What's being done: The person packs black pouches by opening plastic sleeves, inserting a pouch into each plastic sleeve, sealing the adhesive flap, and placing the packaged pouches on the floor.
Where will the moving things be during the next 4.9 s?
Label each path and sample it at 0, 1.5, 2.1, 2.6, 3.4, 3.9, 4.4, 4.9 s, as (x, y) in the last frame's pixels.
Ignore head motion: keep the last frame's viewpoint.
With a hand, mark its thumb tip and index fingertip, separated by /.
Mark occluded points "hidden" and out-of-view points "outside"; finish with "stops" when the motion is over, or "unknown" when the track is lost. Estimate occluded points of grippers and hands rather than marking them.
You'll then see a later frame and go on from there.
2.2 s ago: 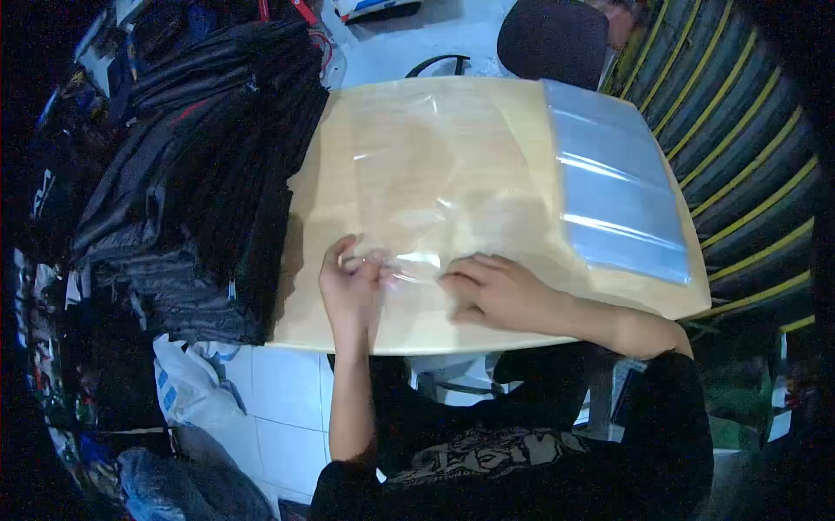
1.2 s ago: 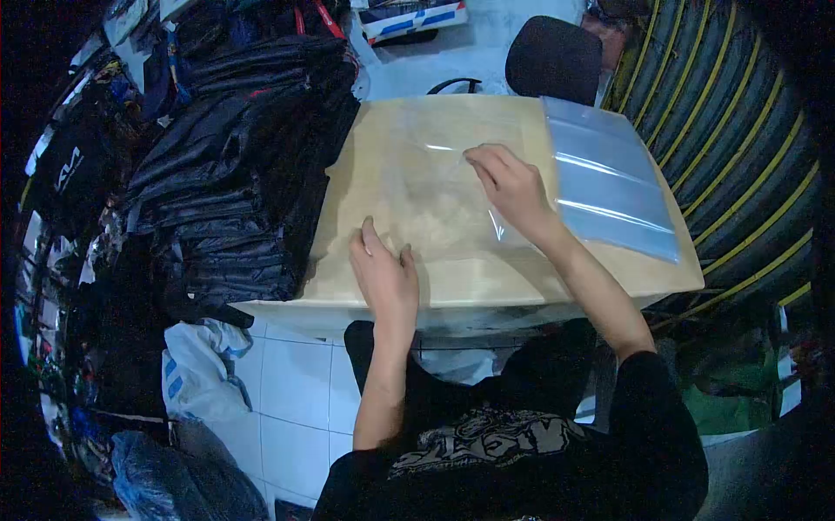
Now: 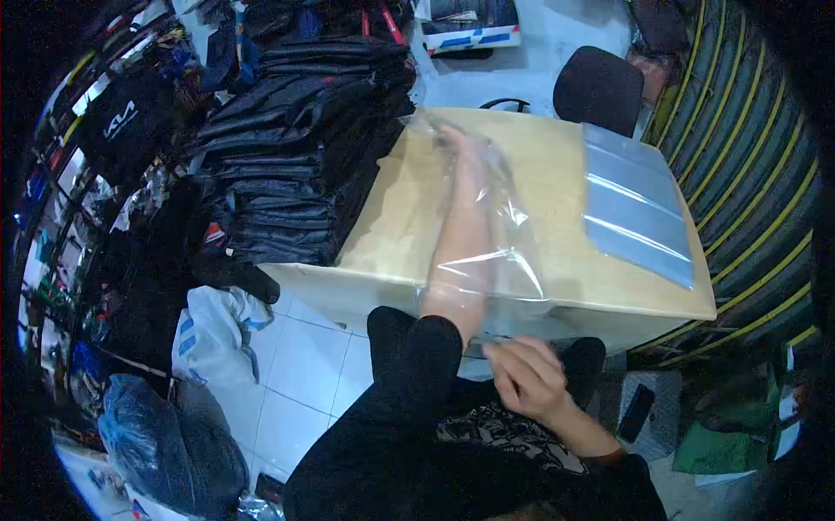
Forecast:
clear plastic sleeve: (480, 221) (491, 229) (489, 239) (505, 234) (490, 243) (495, 237) (473, 247) (496, 214)
left hand: (439, 120)/(463, 126) (492, 146)/(444, 128) (465, 172)/(444, 161) (471, 162)/(439, 138) (434, 141)/(430, 137) (437, 129)/(434, 127) (420, 155)/(422, 147) (462, 123)/(470, 120)
right hand: (507, 356)/(500, 347) (510, 174)/(533, 163) (555, 161)/(523, 158) (562, 190)/(549, 182) (502, 230)/(549, 208) (500, 243)/(527, 214) (511, 163)/(522, 160) (466, 268)/(519, 231)

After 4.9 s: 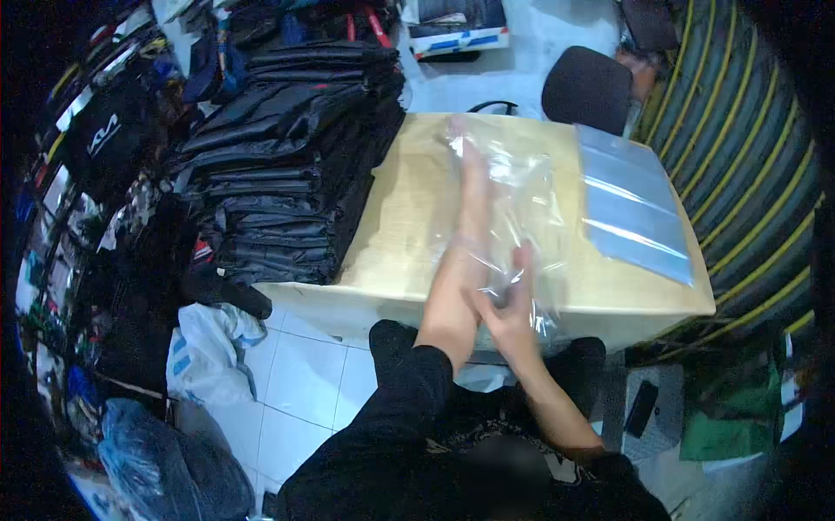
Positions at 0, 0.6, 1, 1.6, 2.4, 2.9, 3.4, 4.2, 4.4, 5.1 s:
clear plastic sleeve: (506, 224) (526, 189) (457, 202) (457, 202) (457, 202) (457, 202) (457, 202) (457, 202) (457, 202) (538, 201)
black pouch with red ViewSonic logo: (261, 111) (261, 111) (261, 111) (249, 123) (302, 260) (367, 292) (374, 288) (532, 298) (605, 339) (575, 291)
left hand: (462, 129)/(468, 126) (538, 251)/(531, 225) (307, 223)/(327, 207) (204, 168)/(217, 166) (233, 344)/(202, 306) (346, 359)/(309, 342) (365, 343)/(335, 334) (511, 432)/(510, 400) (506, 257)/(497, 222) (517, 198)/(514, 192)
right hand: (479, 281)/(530, 240) (531, 177)/(520, 182) (320, 170)/(308, 109) (271, 131)/(279, 124) (375, 256)/(352, 200) (421, 326)/(453, 283) (409, 348)/(448, 306) (528, 385)/(563, 323) (614, 383)/(628, 317) (581, 294)/(578, 246)

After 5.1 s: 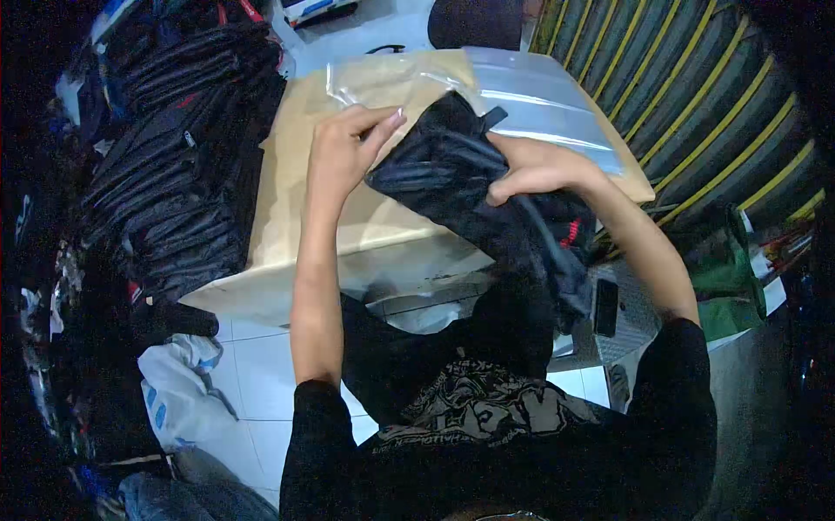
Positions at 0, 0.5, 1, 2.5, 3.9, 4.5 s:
clear plastic sleeve: (398, 98) (377, 94) (386, 86) (354, 115) (357, 101) (400, 121)
black pouch with red ViewSonic logo: (493, 202) (516, 199) (506, 189) (456, 195) (426, 165) (400, 121)
left hand: (394, 116)/(391, 112) (427, 131)/(431, 109) (394, 143)/(389, 129) (383, 192)/(376, 190) (438, 112)/(442, 97) (485, 120)/(498, 98)
right hand: (495, 198)/(481, 152) (479, 189)/(476, 104) (476, 168)/(481, 87) (472, 135)/(470, 132) (471, 209)/(484, 179) (461, 117)/(448, 127)

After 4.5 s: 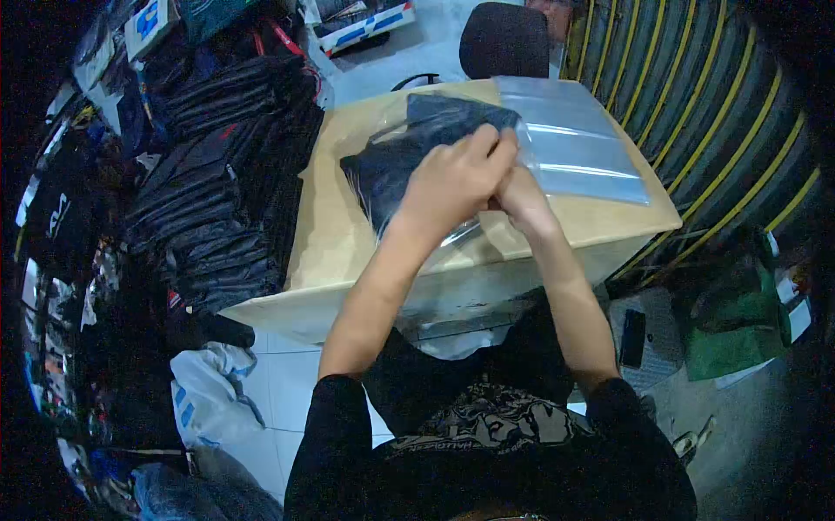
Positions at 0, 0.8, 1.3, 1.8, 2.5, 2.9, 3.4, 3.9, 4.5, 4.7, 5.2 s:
clear plastic sleeve: (424, 163) (436, 196) (445, 210) (443, 209) (442, 230) (441, 232) (446, 238) (449, 246) (444, 250) (437, 258) (310, 439)
black pouch with red ViewSonic logo: (424, 163) (428, 164) (438, 178) (436, 178) (432, 198) (431, 199) (437, 205) (439, 214) (437, 217) (429, 231) (283, 417)
left hand: (498, 164)/(508, 143) (449, 223)/(439, 184) (407, 123)/(394, 107) (383, 139)/(370, 127) (423, 329)/(357, 280) (379, 339)/(359, 311) (387, 298)/(390, 301) (393, 303)/(392, 308) (404, 306)/(403, 301) (398, 326)/(396, 323) outside
right hand: (480, 159)/(469, 168) (489, 353)/(467, 326) (452, 113)/(464, 103) (465, 114)/(479, 109) (522, 226)/(519, 232) (518, 232)/(517, 226) (535, 258)/(537, 270) (529, 273)/(533, 281) (526, 278)/(524, 282) (523, 293)/(519, 299) (367, 386)/(368, 397)

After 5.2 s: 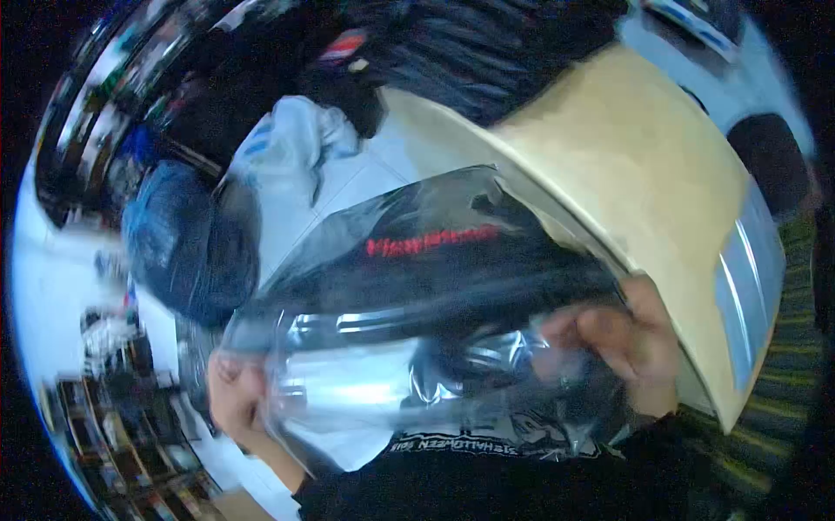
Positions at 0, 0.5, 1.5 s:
clear plastic sleeve: (424, 306) (384, 293) (360, 284)
black pouch with red ViewSonic logo: (417, 254) (367, 295) (348, 288)
left hand: (244, 377)/(264, 350) (343, 303)/(347, 301) (313, 315)/(319, 310)
right hand: (589, 333)/(549, 331) (453, 265)/(448, 270) (400, 235)/(393, 232)

